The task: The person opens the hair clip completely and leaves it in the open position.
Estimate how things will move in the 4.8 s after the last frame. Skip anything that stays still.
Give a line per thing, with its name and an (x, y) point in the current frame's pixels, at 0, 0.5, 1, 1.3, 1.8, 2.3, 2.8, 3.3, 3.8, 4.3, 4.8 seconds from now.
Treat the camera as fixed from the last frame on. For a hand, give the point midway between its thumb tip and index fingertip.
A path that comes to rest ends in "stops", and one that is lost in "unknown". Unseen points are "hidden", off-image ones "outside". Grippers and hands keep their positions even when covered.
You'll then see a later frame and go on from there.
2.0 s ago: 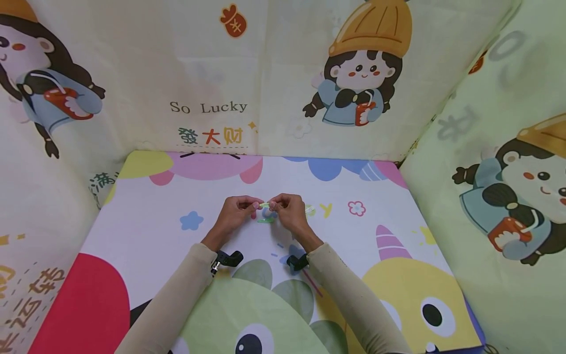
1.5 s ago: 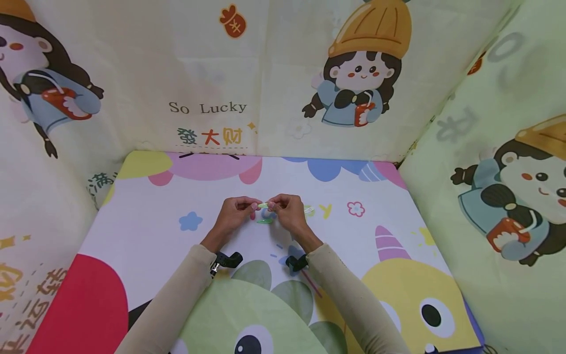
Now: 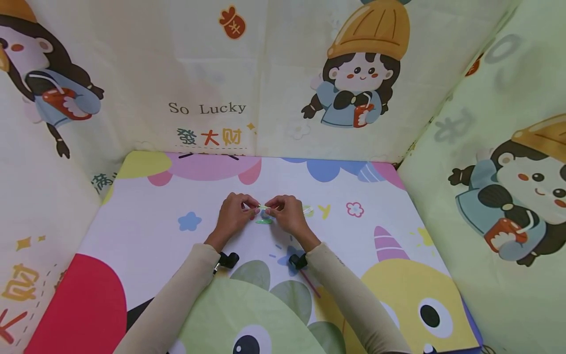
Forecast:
left hand: (257, 208) (256, 210) (256, 211) (256, 213) (256, 213) (255, 212) (254, 215) (257, 221) (256, 221) (257, 217) (256, 215)
right hand: (264, 209) (265, 210) (265, 211) (264, 213) (264, 213) (264, 213) (267, 215) (267, 221) (266, 221) (267, 218) (266, 216)

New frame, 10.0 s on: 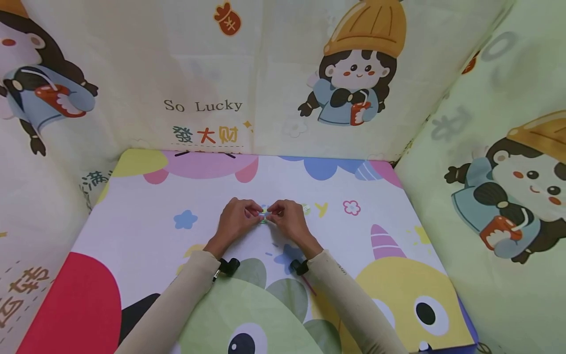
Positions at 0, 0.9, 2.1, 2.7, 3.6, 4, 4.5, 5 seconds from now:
left hand: (261, 215) (276, 212) (279, 215) (280, 207) stops
right hand: (266, 216) (284, 209) (287, 216) (288, 209) stops

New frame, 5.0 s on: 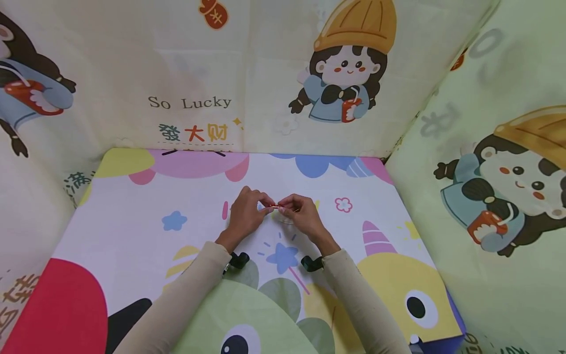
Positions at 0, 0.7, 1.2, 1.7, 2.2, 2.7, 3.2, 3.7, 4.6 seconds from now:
left hand: (272, 207) (271, 211) (271, 213) (271, 214) (273, 209) (279, 217) (281, 221) (281, 221) (278, 214)
right hand: (278, 208) (277, 212) (277, 214) (276, 215) (281, 211) (289, 216) (289, 223) (290, 221) (286, 213)

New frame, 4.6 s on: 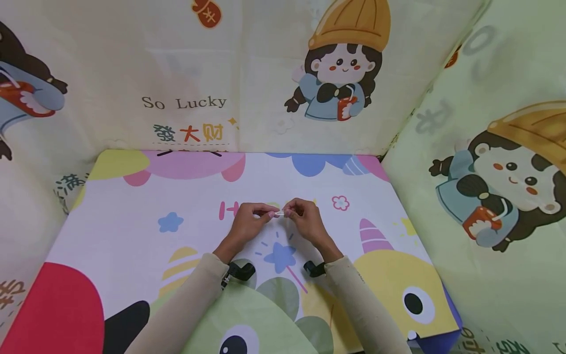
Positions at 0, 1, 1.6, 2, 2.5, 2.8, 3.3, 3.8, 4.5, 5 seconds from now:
left hand: (275, 214) (275, 215) (277, 217) (277, 220) (276, 221) (275, 222) (275, 221) (281, 213) (287, 207) (288, 207)
right hand: (283, 213) (284, 214) (283, 216) (283, 220) (282, 224) (282, 224) (284, 221) (295, 209) (297, 203) (296, 209)

